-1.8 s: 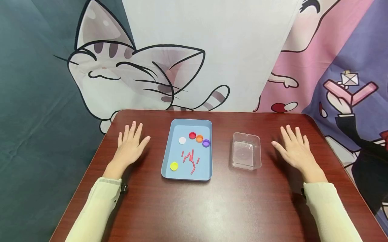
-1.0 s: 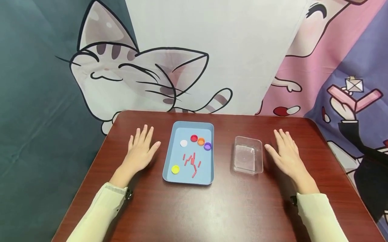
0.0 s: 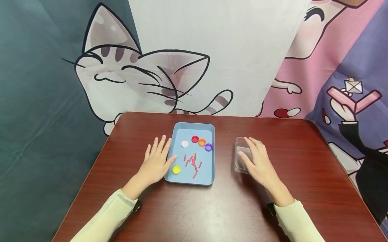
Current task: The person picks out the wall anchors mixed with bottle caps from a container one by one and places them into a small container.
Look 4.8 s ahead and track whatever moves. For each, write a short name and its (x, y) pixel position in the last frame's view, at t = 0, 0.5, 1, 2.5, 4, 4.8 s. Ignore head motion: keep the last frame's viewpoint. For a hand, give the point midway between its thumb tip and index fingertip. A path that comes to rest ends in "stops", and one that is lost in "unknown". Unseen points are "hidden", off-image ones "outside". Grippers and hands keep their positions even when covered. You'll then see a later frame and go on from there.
right hand: (242, 146) (226, 150) (212, 153) (200, 166) stops

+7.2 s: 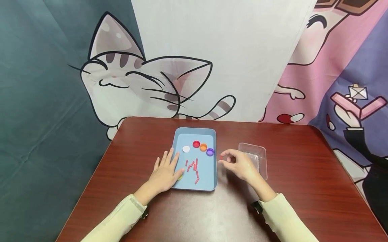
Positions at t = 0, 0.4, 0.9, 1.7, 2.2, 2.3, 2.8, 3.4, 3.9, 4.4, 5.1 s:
red wall anchor: (220, 158) (228, 157) (237, 155) (247, 154) (247, 152) (247, 152) (240, 159) stops
right hand: (221, 161) (229, 160) (237, 159) (248, 158) (248, 155) (248, 155) (244, 154) (229, 156) (220, 159) (214, 161) (205, 160)

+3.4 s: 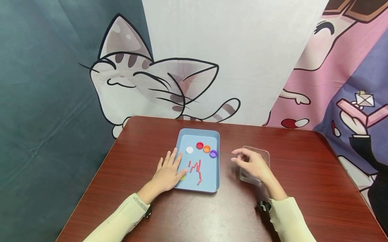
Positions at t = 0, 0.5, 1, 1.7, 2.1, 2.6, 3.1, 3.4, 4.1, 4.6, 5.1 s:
right hand: (232, 158) (224, 160) (217, 162) (209, 162) (205, 162) (202, 162) (201, 164) (200, 163) (199, 165) (200, 164) (202, 163)

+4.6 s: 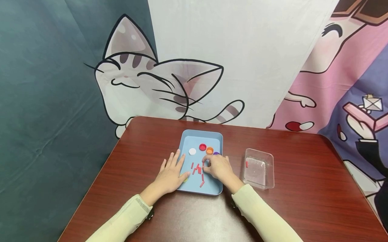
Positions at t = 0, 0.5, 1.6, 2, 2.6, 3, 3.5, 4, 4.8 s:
red wall anchor: (203, 165) (205, 163) (216, 157) (221, 157) (229, 157) (237, 158) (246, 159) (251, 160) (258, 159)
right hand: (203, 166) (205, 164) (215, 158) (220, 160) (229, 160) (237, 160) (246, 162) (252, 164) (258, 163)

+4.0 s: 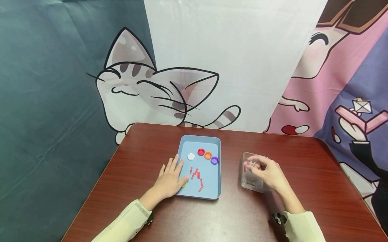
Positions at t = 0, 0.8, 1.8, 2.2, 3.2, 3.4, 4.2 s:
right hand: (249, 166) (255, 165) (259, 165) (253, 166) (230, 169) (227, 170) (216, 174)

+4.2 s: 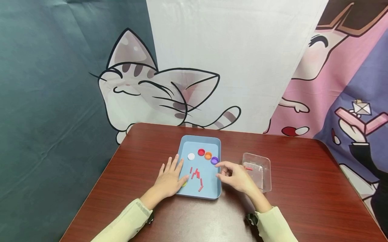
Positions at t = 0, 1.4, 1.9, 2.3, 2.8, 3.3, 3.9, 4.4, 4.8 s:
right hand: (216, 173) (204, 183) stops

